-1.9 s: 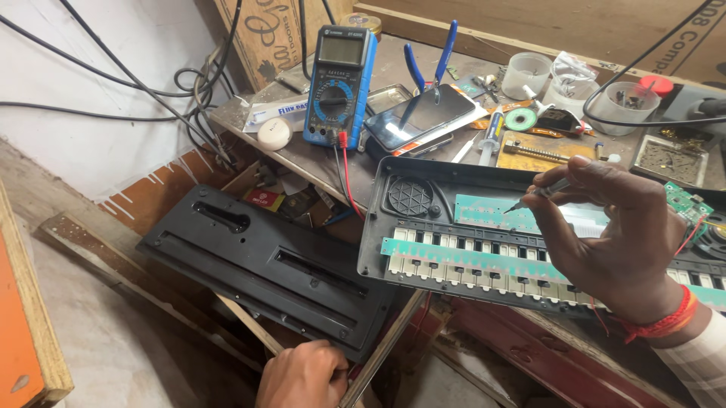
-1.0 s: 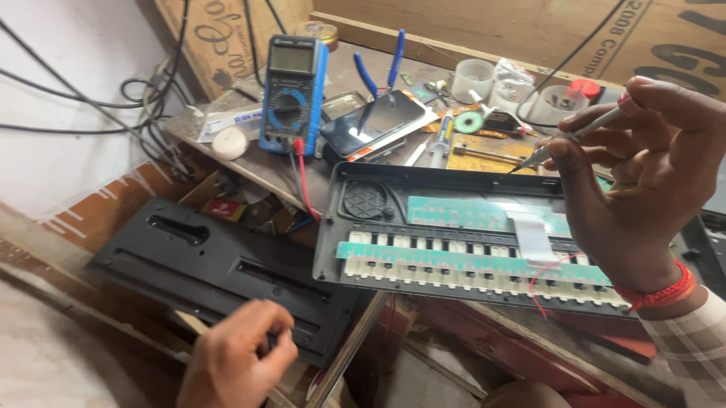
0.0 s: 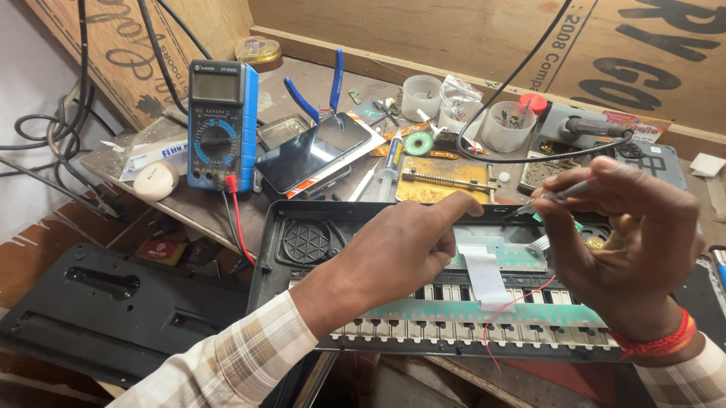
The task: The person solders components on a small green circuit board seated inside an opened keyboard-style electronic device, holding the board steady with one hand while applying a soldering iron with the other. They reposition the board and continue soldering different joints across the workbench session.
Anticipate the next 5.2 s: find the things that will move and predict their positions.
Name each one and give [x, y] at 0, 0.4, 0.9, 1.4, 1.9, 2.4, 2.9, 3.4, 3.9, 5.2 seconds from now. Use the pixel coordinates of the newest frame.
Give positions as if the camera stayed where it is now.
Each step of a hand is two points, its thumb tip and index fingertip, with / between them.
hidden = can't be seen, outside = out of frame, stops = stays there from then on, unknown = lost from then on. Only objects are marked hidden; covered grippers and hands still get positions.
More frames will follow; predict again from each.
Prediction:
silver precision screwdriver with red cap: [556, 197] [575, 190] [586, 184] [590, 181] [595, 178] [599, 176] [602, 173] stops
left hand: [446, 249]/[472, 206] [488, 249]/[519, 212] [502, 248]/[525, 228] [527, 243]/[541, 235] [533, 242]/[543, 241] [547, 243]/[549, 248] [552, 248]/[558, 247] [500, 269]/[504, 260] [510, 260]/[507, 251] [499, 266]/[503, 261]
right hand: [542, 195]/[608, 163] [551, 195]/[628, 162] [565, 190]/[648, 164] [566, 188]/[649, 160] [571, 186]/[658, 158] [569, 186]/[660, 154] [578, 181]/[667, 151] [594, 175]/[685, 135] [591, 175]/[680, 140] [591, 177]/[670, 125]

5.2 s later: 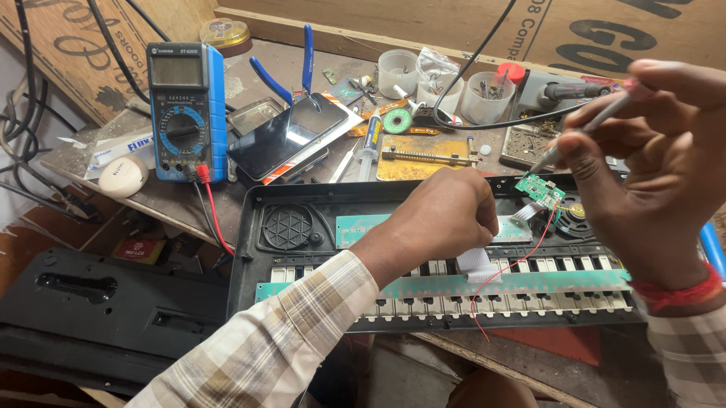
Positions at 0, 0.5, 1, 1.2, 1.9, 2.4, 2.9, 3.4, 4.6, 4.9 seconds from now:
silver precision screwdriver with red cap: [581, 131] [530, 181] [520, 180] [519, 180] [522, 180] [516, 183] [508, 186] [507, 188] [516, 181] [502, 180]
left hand: [483, 237]/[486, 231] [481, 233]/[484, 229] [482, 233]/[485, 229] [483, 235]/[484, 229] [489, 236]/[490, 230] [477, 246]/[490, 221] [471, 249]/[478, 230] stops
right hand: [566, 139]/[639, 79] [524, 179]/[551, 126] [515, 180]/[542, 129] [512, 184]/[534, 134] [515, 184]/[542, 134] [509, 195]/[537, 143] [512, 197]/[521, 144] [505, 196]/[516, 147] [503, 172]/[538, 141] [501, 186]/[509, 135]

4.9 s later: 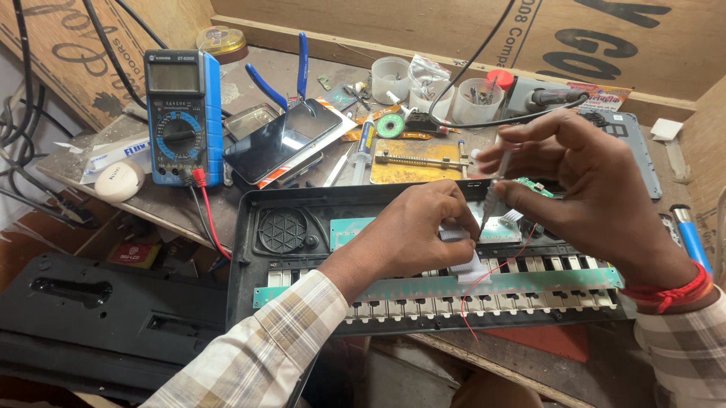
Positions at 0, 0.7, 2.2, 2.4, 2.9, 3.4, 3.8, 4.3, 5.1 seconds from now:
silver precision screwdriver with red cap: [497, 186] [488, 204] [499, 196] [501, 194] [505, 190] [508, 187] stops
left hand: [465, 249]/[471, 239] [465, 252]/[469, 238] [467, 250]/[472, 239] [467, 250]/[470, 239] [466, 248]/[471, 239] [465, 247]/[471, 240] [473, 239]/[475, 234] [481, 236]/[480, 223] [488, 232]/[487, 222]
right hand: [497, 192]/[503, 143] [482, 219]/[485, 168] [499, 198]/[503, 152] [504, 195]/[508, 151] [507, 187]/[513, 142] [507, 186]/[516, 141] [508, 174]/[528, 136] stops

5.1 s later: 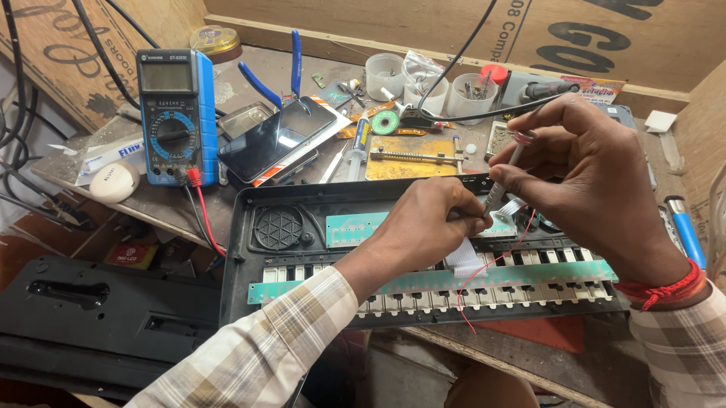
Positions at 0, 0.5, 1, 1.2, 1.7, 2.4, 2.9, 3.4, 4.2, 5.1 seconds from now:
silver precision screwdriver with red cap: [504, 178] [504, 176] [519, 179] [507, 177] [525, 183] [523, 182] [524, 180] [525, 182] [504, 174] [505, 178]
left hand: [483, 226]/[483, 216] [482, 222]/[474, 217] [482, 224]/[472, 221] [480, 223]/[470, 220] [480, 222]/[474, 222] [480, 225]/[474, 223] [481, 226]/[476, 224] [484, 224]/[476, 221] [467, 205]/[474, 201] [465, 203]/[468, 195]
right hand: [499, 170]/[516, 131] [499, 172]/[509, 131] [509, 170]/[537, 142] [504, 172]/[518, 131] [522, 165]/[536, 148] [521, 177]/[519, 146] [518, 180]/[512, 146] [516, 178]/[518, 136] [496, 176]/[497, 121] [498, 170]/[512, 128]

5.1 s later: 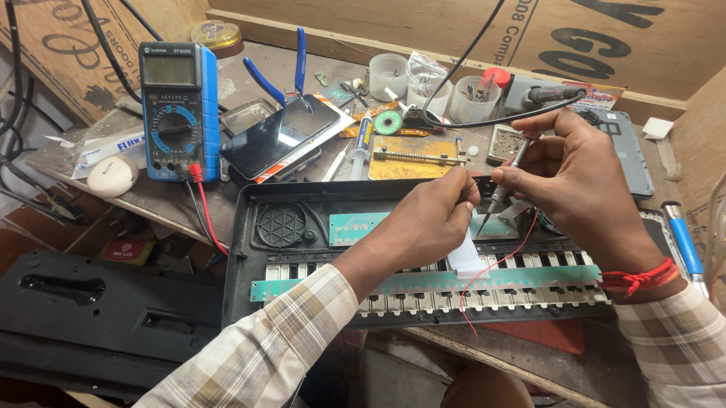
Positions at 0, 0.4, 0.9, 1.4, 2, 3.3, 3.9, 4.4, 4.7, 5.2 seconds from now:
silver precision screwdriver with red cap: [506, 181] [501, 178] [503, 181] [490, 177] [481, 185] [476, 184] [511, 182] [515, 183] [515, 181] [520, 172]
left hand: [466, 205]/[468, 197] [466, 204]/[469, 199] [469, 201]/[470, 195] [465, 199]/[464, 191] [462, 202]/[456, 185] [462, 211]/[463, 183] [457, 194]/[465, 189] [459, 198]/[464, 190] [463, 199]/[465, 189] [476, 225]/[473, 196]
right hand: [499, 173]/[514, 132] [503, 174]/[504, 129] [492, 172]/[512, 135] [494, 181]/[491, 123] [481, 190]/[470, 141] [458, 196]/[464, 141] [502, 172]/[534, 128] [515, 166]/[540, 134] [518, 167]/[540, 132] [524, 148]/[545, 124]

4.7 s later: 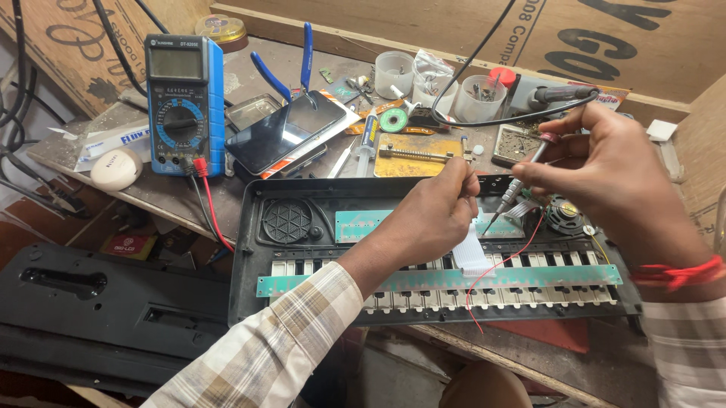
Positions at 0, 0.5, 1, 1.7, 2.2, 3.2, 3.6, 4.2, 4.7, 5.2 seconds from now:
silver precision screwdriver with red cap: [518, 181] [524, 173] [524, 169] [536, 153] [535, 154] [505, 186] [503, 184] [486, 190] [471, 186] [492, 173]
left hand: [467, 199]/[469, 189] [480, 224]/[476, 196] [480, 229]/[486, 182] [485, 231]/[482, 176] [477, 224]/[479, 182] [509, 327]/[451, 229] [513, 327]/[456, 231] stops
right hand: [522, 167]/[544, 133] [528, 149]/[550, 125] [517, 164]/[541, 152] [521, 152]/[557, 143] [541, 136]/[576, 112] [513, 168]/[522, 138] [510, 171]/[515, 134] [503, 196]/[486, 148] [470, 192]/[457, 141] [477, 161]/[495, 123]

